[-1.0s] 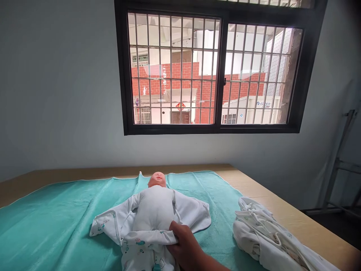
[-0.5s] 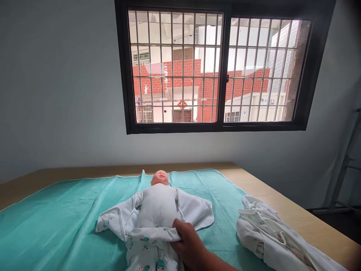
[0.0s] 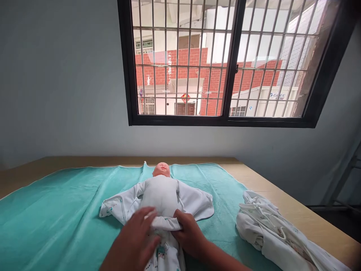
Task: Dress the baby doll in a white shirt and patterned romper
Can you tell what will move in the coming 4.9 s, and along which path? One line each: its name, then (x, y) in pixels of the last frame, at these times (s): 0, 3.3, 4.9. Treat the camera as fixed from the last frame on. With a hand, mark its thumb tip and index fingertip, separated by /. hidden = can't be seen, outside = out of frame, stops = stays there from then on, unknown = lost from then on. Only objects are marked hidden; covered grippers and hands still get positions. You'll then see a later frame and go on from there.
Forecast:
teal-patterned baby pants: (165, 245) outside (29, 256)

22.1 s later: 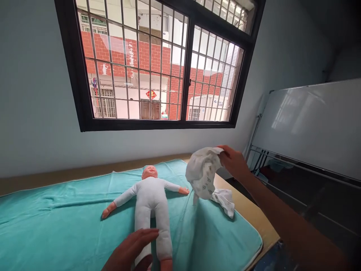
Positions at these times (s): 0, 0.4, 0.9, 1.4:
white leaf-patterned wrap romper: (203, 172) (184, 214) (115, 169) outside
left hand: (152, 248)/(160, 227) (153, 200)/(158, 190) unknown
right hand: (219, 153)/(213, 152) (193, 159)/(189, 163) (106, 177)/(117, 180) (134, 209)/(134, 212)

